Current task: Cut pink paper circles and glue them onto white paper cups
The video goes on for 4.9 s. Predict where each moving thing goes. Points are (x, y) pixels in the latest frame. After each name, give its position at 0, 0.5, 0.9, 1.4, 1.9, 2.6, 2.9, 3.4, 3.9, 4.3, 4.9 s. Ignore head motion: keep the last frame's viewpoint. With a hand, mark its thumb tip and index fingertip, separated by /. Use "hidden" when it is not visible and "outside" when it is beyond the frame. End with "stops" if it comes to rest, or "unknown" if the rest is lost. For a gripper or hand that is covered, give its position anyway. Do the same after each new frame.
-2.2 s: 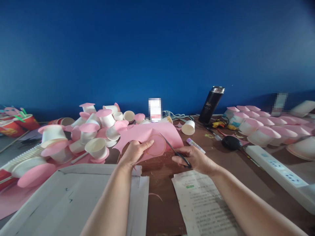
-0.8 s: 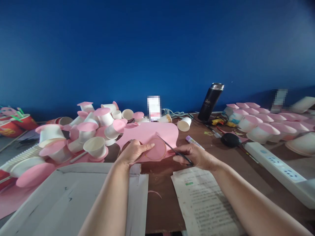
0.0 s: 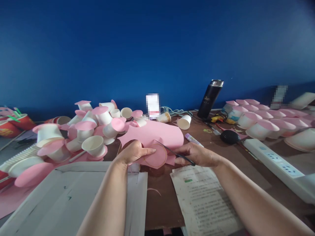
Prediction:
black-handled scissors: (174, 153) (175, 150) (181, 134) (168, 145) (169, 144) stops
pink paper sheet: (155, 134) (158, 134) (169, 118) (168, 129) (173, 128) (179, 125) (179, 122) (178, 126) (174, 126) (175, 125) (177, 126)
left hand: (156, 151)/(139, 154) (151, 139)/(150, 141) (151, 132)/(158, 130) (160, 136)/(158, 140) (161, 137)/(160, 139) (160, 137)/(158, 138) (159, 137)/(157, 140) (156, 134)/(156, 137) (159, 138)/(158, 141) (158, 138)/(158, 140) (155, 134)/(154, 136)
right hand: (175, 160)/(170, 161) (176, 157)/(173, 158) (177, 139)/(175, 142) (164, 151)/(159, 145) (166, 149)/(160, 144) (167, 149)/(162, 148) (167, 149)/(162, 147) (166, 149)/(162, 146) (168, 148)/(163, 143) (169, 147)/(164, 142) (167, 150)/(164, 150)

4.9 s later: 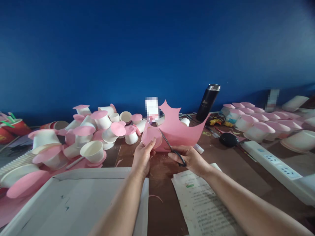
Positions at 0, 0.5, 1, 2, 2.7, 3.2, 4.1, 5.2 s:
left hand: (156, 139)/(155, 140) (160, 140)/(160, 137) (158, 140)/(159, 136) (157, 138)/(157, 137) (159, 141)/(159, 138) (160, 142)/(160, 139) (158, 140)/(159, 140) (157, 140)/(159, 136)
right hand: (169, 155)/(165, 155) (170, 154)/(169, 158) (170, 153)/(165, 153) (169, 154)/(166, 154) (171, 153)/(172, 158) (171, 153)/(171, 156) (171, 153)/(166, 150) (171, 153)/(174, 158)

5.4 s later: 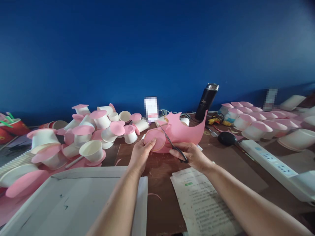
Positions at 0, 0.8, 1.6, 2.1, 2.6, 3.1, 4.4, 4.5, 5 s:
pink paper sheet: (180, 132) (180, 133) (177, 134) (176, 133) (172, 136) (172, 145) stops
left hand: (156, 138)/(158, 136) (154, 137)/(154, 138) (154, 137)/(154, 136) (153, 137)/(153, 139) (151, 136)/(151, 140) (155, 138)/(156, 138) (157, 139)/(157, 138) (157, 140)/(158, 138) (155, 139)/(156, 139)
right hand: (170, 151)/(171, 156) (170, 152)/(174, 158) (169, 154)/(170, 158) (170, 153)/(164, 150) (167, 155)/(164, 150) (170, 154)/(163, 147) stops

